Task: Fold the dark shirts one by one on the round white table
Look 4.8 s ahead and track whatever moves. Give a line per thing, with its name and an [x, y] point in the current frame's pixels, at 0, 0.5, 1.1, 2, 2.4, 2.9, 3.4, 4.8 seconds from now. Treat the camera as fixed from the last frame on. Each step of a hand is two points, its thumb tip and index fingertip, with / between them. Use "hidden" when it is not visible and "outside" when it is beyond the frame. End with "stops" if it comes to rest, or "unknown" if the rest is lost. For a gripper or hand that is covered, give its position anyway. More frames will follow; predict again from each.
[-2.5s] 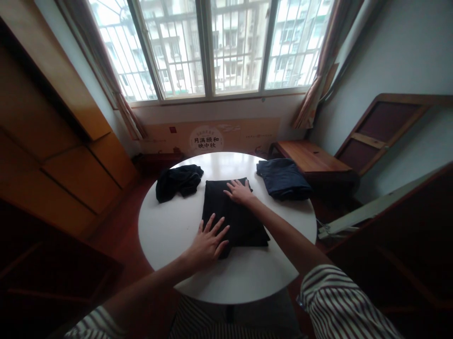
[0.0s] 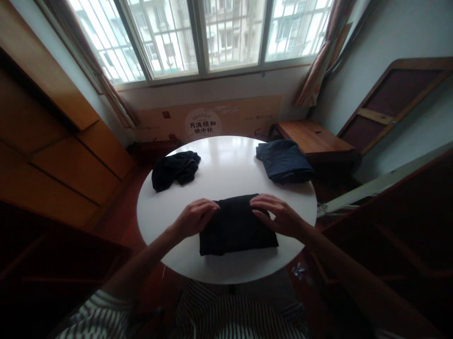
black folded shirt: [236, 226] [236, 226] [225, 174] [232, 210] [232, 207] [232, 208] stops
left hand: [213, 212]/[218, 212] [215, 210]/[212, 207] [209, 196]/[210, 199] [205, 195]/[204, 195] [208, 188]/[206, 190] [212, 188]/[211, 188] [219, 197]/[221, 188] [215, 192]/[214, 181]
right hand: [255, 215]/[246, 208] [244, 208]/[243, 198] [257, 189]/[244, 183] [250, 188]/[253, 191] [250, 186]/[253, 190] [246, 185]/[246, 182] [241, 205]/[244, 192] [220, 194]/[215, 183]

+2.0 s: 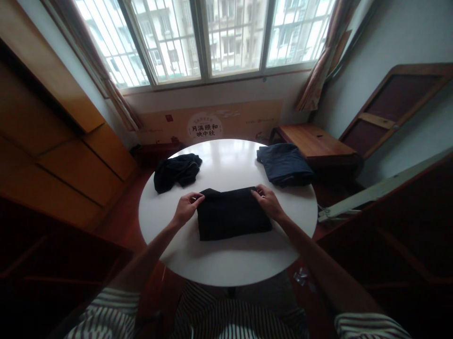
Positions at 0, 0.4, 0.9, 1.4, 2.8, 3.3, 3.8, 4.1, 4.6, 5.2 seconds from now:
left hand: [206, 197]/[205, 197] [209, 191]/[207, 192] [213, 190]/[212, 190] [220, 199]/[222, 191] [216, 195]/[215, 184] [216, 189]/[216, 191] [216, 189]/[215, 192] [214, 187]/[214, 190] stops
right hand: [251, 191]/[253, 194] [251, 188]/[254, 192] [247, 188]/[246, 185] [242, 207]/[245, 194] [221, 197]/[216, 186] [220, 194]/[220, 193] [220, 194]/[217, 191] [219, 192]/[223, 194] stops

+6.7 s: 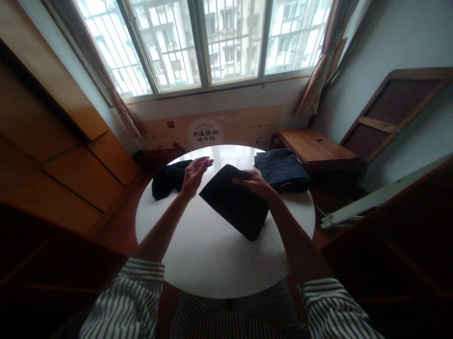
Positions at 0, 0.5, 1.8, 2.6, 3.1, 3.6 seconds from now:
black folded shirt: [236, 200] [269, 156] [273, 170] [279, 167] stops
black polo shirt: [171, 179] [171, 179] [171, 179] [185, 178] [194, 178] [209, 183]
left hand: [208, 164]/[209, 160] [265, 170]/[262, 170] [277, 184]/[267, 179] unknown
right hand: [234, 181]/[236, 183] [282, 133]/[282, 136] [260, 156]/[264, 155] [230, 200]/[227, 193] [225, 204]/[234, 177] [236, 188]/[233, 182]

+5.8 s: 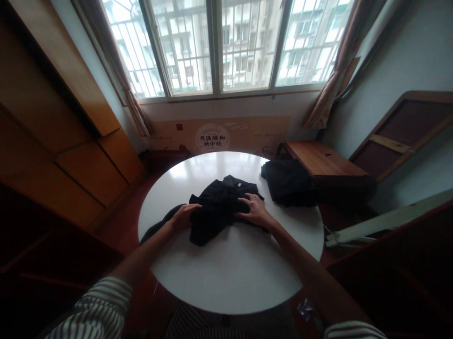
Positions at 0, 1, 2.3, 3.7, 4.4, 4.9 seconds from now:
black polo shirt: [218, 207] hidden [211, 215] [202, 218] [207, 211] [215, 236]
right hand: [237, 209]/[239, 198] [236, 209]/[235, 194] [256, 189]/[259, 185] [251, 196]/[260, 201] [260, 195]/[257, 191] [273, 243]/[272, 246]

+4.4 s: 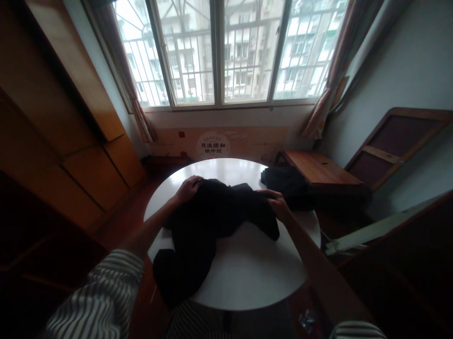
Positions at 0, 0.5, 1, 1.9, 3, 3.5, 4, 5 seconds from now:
black polo shirt: [209, 215] [215, 237] [219, 191] [218, 189] [215, 189] [226, 221] [226, 221] [226, 212]
left hand: [203, 183]/[205, 182] [186, 236]/[181, 242] [213, 155]/[210, 149] [191, 214]/[195, 220] [171, 201]/[175, 200] [184, 197]/[182, 199] [181, 173]/[181, 178] [169, 259]/[178, 261]
right hand: [260, 198]/[257, 194] [273, 241]/[272, 245] [235, 154]/[232, 149] [213, 238]/[214, 203] [255, 199]/[250, 200] [282, 252]/[280, 258] [270, 269]/[266, 255] [290, 246]/[270, 238]

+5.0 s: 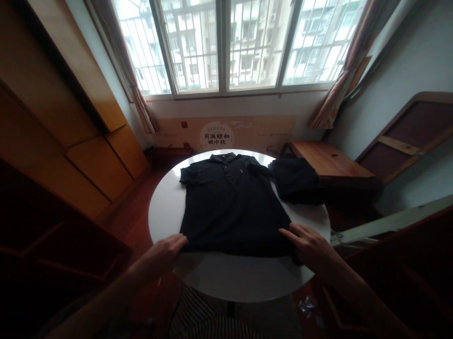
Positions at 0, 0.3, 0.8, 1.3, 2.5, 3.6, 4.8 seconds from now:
black polo shirt: [232, 205] [230, 208] [229, 219] [226, 217] [227, 218] [224, 213] [222, 214]
left hand: [174, 251]/[183, 253] [162, 244]/[169, 248] [197, 205]/[201, 208] [200, 178]/[197, 173] unknown
right hand: [298, 241]/[277, 232] [318, 266]/[290, 256] [255, 243]/[249, 235] [209, 226]/[206, 208] [275, 164]/[281, 156] [236, 241]/[232, 222] [236, 240]/[232, 222]

